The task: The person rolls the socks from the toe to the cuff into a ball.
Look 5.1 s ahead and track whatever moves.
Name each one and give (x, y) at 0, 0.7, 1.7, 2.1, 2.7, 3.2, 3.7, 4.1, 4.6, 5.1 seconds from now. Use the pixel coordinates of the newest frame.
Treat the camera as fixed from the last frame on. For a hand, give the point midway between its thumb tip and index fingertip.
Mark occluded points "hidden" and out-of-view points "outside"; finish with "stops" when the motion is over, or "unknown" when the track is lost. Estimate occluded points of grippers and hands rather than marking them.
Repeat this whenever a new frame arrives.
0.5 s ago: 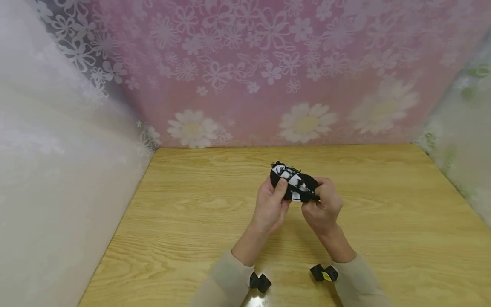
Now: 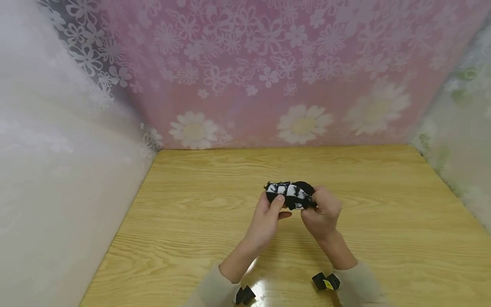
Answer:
black and white sock bundle: (291, 194) (293, 203) (281, 191) (279, 190) (287, 189) (279, 186) (280, 190) (281, 197) (284, 195) (286, 194)
left hand: (289, 192) (296, 209) (284, 193) (284, 195) (291, 201) (283, 196) (283, 190) (280, 193) (278, 191) (279, 199)
right hand: (318, 202) (320, 202) (300, 205) (292, 205) (301, 199) (292, 192) (295, 194) (295, 184) stops

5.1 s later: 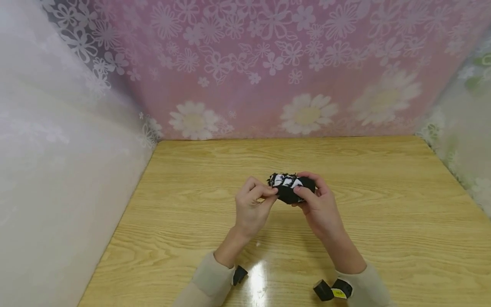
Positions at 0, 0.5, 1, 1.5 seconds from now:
black and white sock bundle: (291, 188) (291, 189) (288, 191) (286, 197)
left hand: (283, 193) (284, 181) (285, 186) (280, 191)

